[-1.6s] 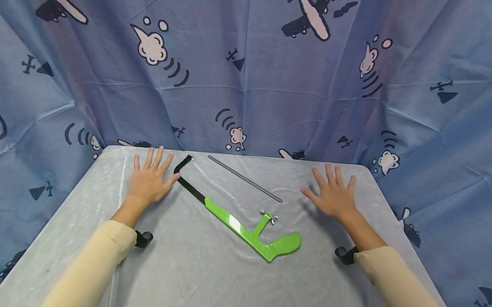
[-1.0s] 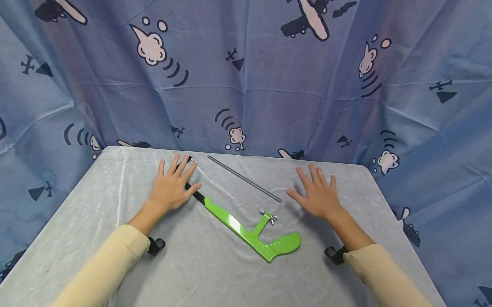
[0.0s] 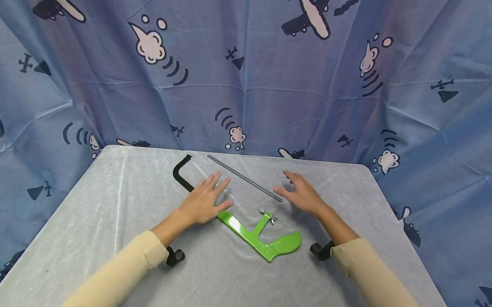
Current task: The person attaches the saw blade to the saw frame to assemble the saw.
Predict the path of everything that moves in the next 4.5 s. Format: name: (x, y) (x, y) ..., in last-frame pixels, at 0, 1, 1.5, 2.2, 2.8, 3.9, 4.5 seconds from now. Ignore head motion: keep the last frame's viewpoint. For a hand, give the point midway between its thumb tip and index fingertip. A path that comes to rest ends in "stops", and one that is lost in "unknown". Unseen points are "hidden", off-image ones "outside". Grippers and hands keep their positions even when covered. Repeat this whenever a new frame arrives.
left hand: (239, 189) (260, 205) (265, 215) (268, 218) (268, 222) (269, 227) (269, 227)
right hand: (287, 178) (278, 187) (274, 193) stops

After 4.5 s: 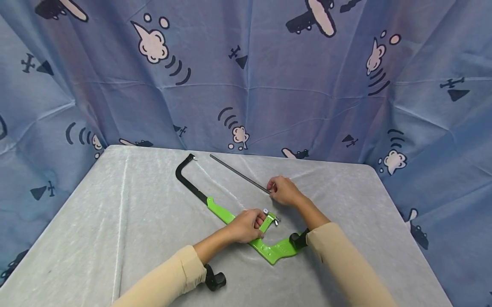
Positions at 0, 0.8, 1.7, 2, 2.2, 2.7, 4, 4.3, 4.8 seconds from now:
metal saw blade: (247, 178) (247, 179) (244, 180) (240, 180) (237, 179) (231, 180) (230, 183) stops
right hand: (278, 192) (278, 192) (272, 194) (269, 194) (266, 194) (261, 193) (261, 197) stops

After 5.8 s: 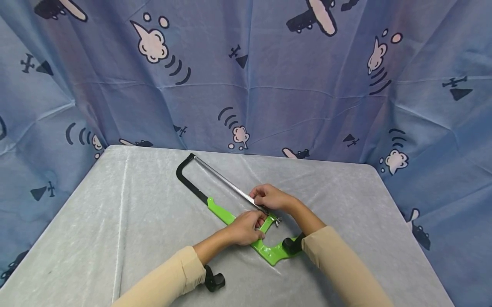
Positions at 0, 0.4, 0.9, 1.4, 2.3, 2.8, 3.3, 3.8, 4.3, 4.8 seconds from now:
right hand: (261, 201) (261, 202) (261, 201) (274, 201) (288, 217) (290, 217) (288, 222) (287, 226) stops

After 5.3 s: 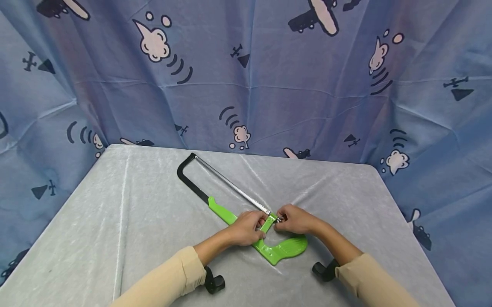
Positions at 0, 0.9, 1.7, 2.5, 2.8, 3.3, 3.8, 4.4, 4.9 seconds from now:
right hand: (288, 226) (289, 218) (290, 219) (288, 227) (287, 228) (286, 229) (287, 227) (285, 223) (288, 216)

